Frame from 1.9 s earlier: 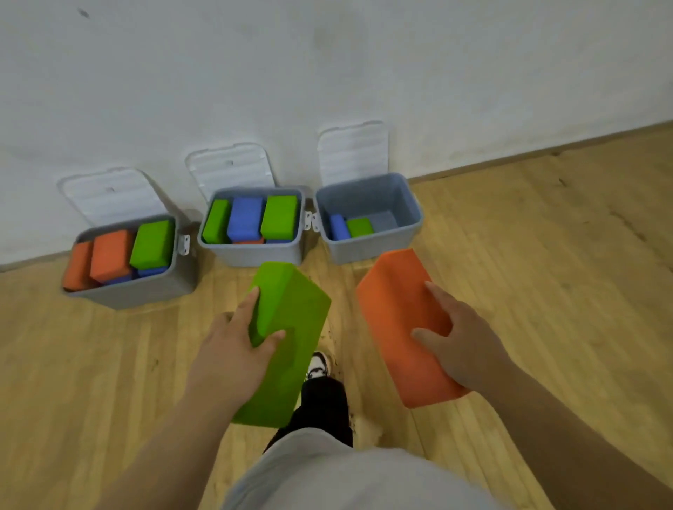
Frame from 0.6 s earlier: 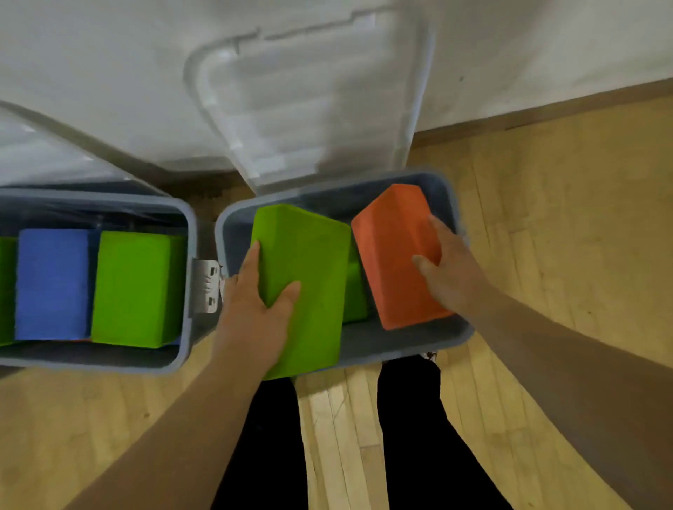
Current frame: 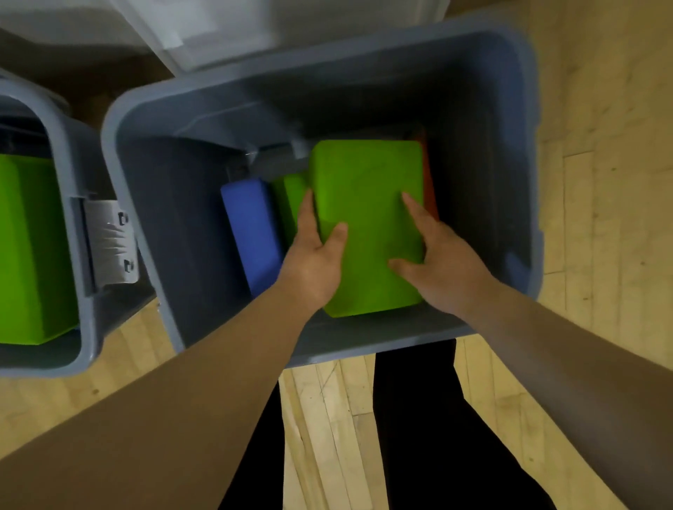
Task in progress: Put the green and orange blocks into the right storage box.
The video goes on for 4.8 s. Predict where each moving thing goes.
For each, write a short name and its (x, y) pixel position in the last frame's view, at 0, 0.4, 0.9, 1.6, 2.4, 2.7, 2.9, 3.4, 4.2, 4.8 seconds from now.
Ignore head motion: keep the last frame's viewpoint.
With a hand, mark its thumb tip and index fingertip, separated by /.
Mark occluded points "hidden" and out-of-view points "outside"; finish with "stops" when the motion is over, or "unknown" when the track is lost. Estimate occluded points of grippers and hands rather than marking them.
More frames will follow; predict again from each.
green foam block: (370, 224) (419, 197) (448, 209) (448, 209) (448, 209) (448, 209) (448, 209) hidden hidden hidden
left hand: (340, 222)/(305, 187) (373, 251)/(351, 199) unknown
right hand: (389, 260)/(405, 186) (423, 239)/(433, 179) unknown

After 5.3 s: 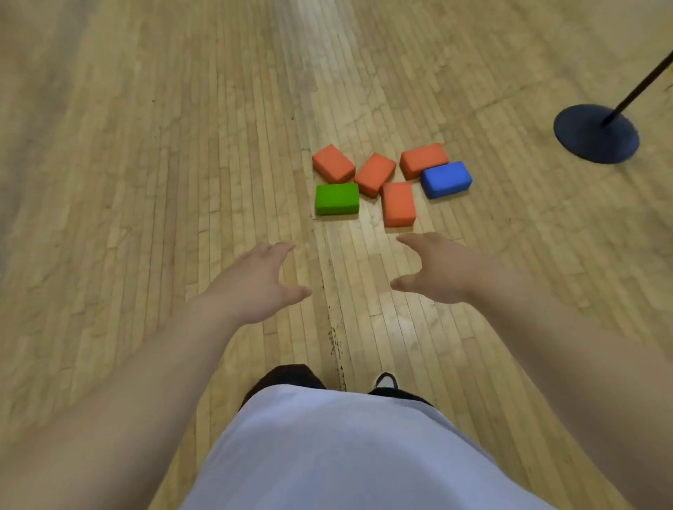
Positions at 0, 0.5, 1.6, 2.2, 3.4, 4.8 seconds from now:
green foam block: (336, 199) (336, 199) (336, 199) (341, 203) (377, 115) outside
orange foam block: (399, 204) (399, 204) (399, 204) (399, 206) (401, 160) outside
left hand: (312, 288)/(292, 237) (323, 145)/(312, 115) (368, 124)/(358, 116) (358, 203)/(353, 187) (384, 112)/(396, 98) unknown
right hand: (391, 283)/(400, 232) (381, 144)/(392, 115) (396, 136)/(396, 117) (393, 204)/(393, 181) (401, 140)/(428, 141) unknown

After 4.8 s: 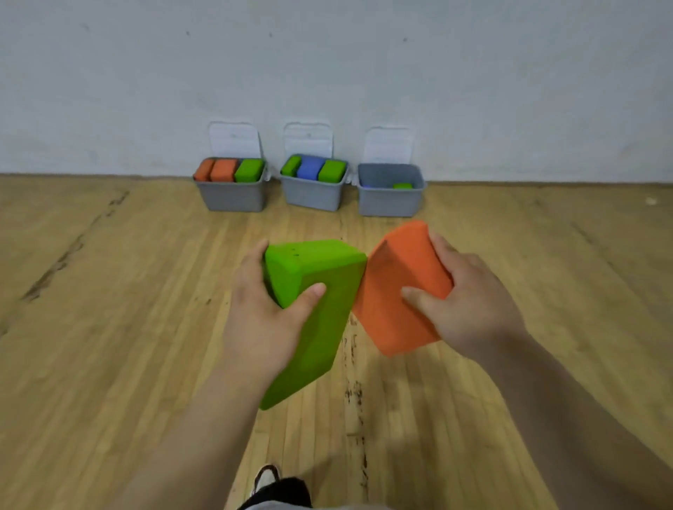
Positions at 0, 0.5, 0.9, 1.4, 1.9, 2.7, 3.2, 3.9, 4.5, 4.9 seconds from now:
green foam block: (310, 313) (238, 147) (290, 123) (357, 95) (361, 82) (386, 65) (378, 86) (375, 155) (407, 167) (414, 180)
orange foam block: (403, 288) (320, 167) (351, 146) (394, 118) (392, 108) (412, 97) (403, 120) (392, 181) stops
left hand: (320, 283)/(262, 236) (255, 142)/(224, 96) (301, 120)/(279, 84) (356, 93)/(335, 76) (365, 83)/(354, 68) (386, 66)/(371, 63) (379, 89)/(369, 85) (373, 153)/(362, 155) (404, 166)/(394, 164) (407, 183)/(401, 178)
right hand: (404, 285)/(439, 224) (321, 159)/(358, 114) (353, 138)/(382, 107) (396, 112)/(410, 88) (395, 99)/(409, 86) (413, 87)/(419, 83) (406, 112)/(412, 109) (389, 175)/(389, 171) (411, 170)/(415, 162) (420, 183)/(420, 178)

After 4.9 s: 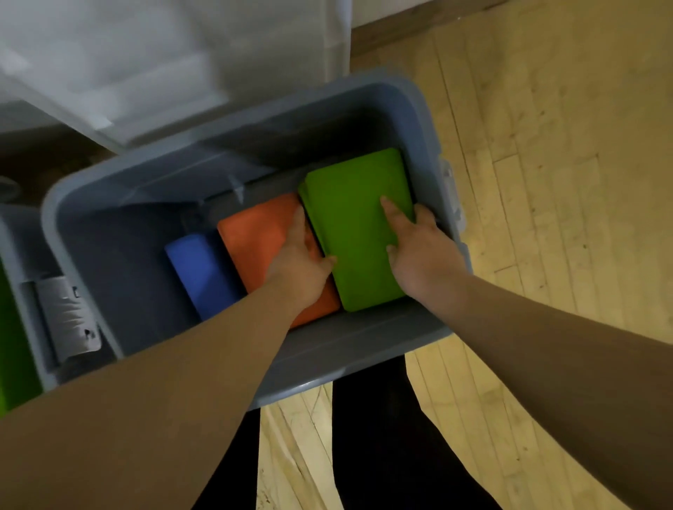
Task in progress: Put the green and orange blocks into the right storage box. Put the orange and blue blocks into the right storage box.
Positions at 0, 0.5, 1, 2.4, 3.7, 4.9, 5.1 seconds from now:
green foam block: (363, 228) (326, 239) stops
left hand: (334, 256)/(295, 202) outside unknown
right hand: (393, 245)/(387, 192) (109, 297)/outside unknown

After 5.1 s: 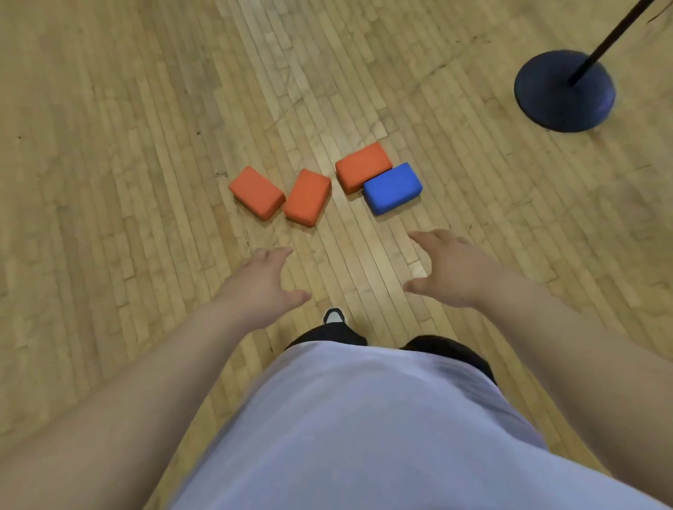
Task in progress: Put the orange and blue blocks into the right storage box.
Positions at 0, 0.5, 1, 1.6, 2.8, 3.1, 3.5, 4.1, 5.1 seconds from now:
orange foam block: (363, 167) (363, 167) (363, 167) (368, 173) (564, 394) outside outside hidden hidden
blue foam block: (392, 188) (392, 188) (392, 188) (390, 197) (541, 479) outside outside hidden hidden
left hand: (311, 292)/(290, 244) (363, 131)/(342, 103) (373, 153)/(364, 131) (369, 169)/(369, 151) (592, 414)/(661, 414) outside unknown
right hand: (403, 287)/(411, 230) (420, 129)/(430, 95) (392, 170)/(411, 146) (394, 186)/(407, 171) (570, 482)/outside outside unknown

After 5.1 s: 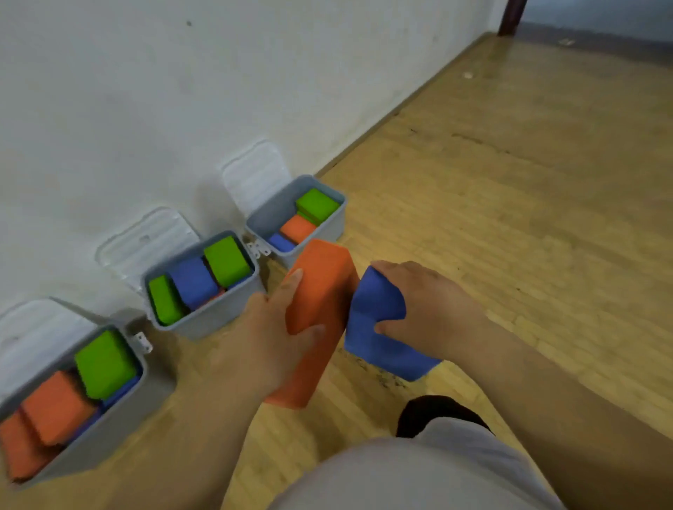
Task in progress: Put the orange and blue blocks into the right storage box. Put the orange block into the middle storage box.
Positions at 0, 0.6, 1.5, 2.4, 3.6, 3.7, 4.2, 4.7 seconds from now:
orange foam block: (314, 315) (285, 225) (274, 227) (289, 244) (281, 237) stops
blue foam block: (386, 324) (323, 158) (291, 188) (299, 215) stops
left hand: (322, 320)/(292, 262) (283, 178)/(253, 161) (269, 197)/(248, 191) (290, 220)/(267, 211) (241, 92)/(222, 82) (249, 94)/(229, 84) (277, 139)/(250, 149) (352, 192)/(346, 225)
right hand: (380, 318)/(372, 262) (317, 159)/(303, 134) (285, 186)/(277, 181) (303, 217)/(283, 210) (269, 81)/(270, 63) (276, 82)/(275, 66) (283, 119)/(260, 120) (324, 184)/(298, 208)

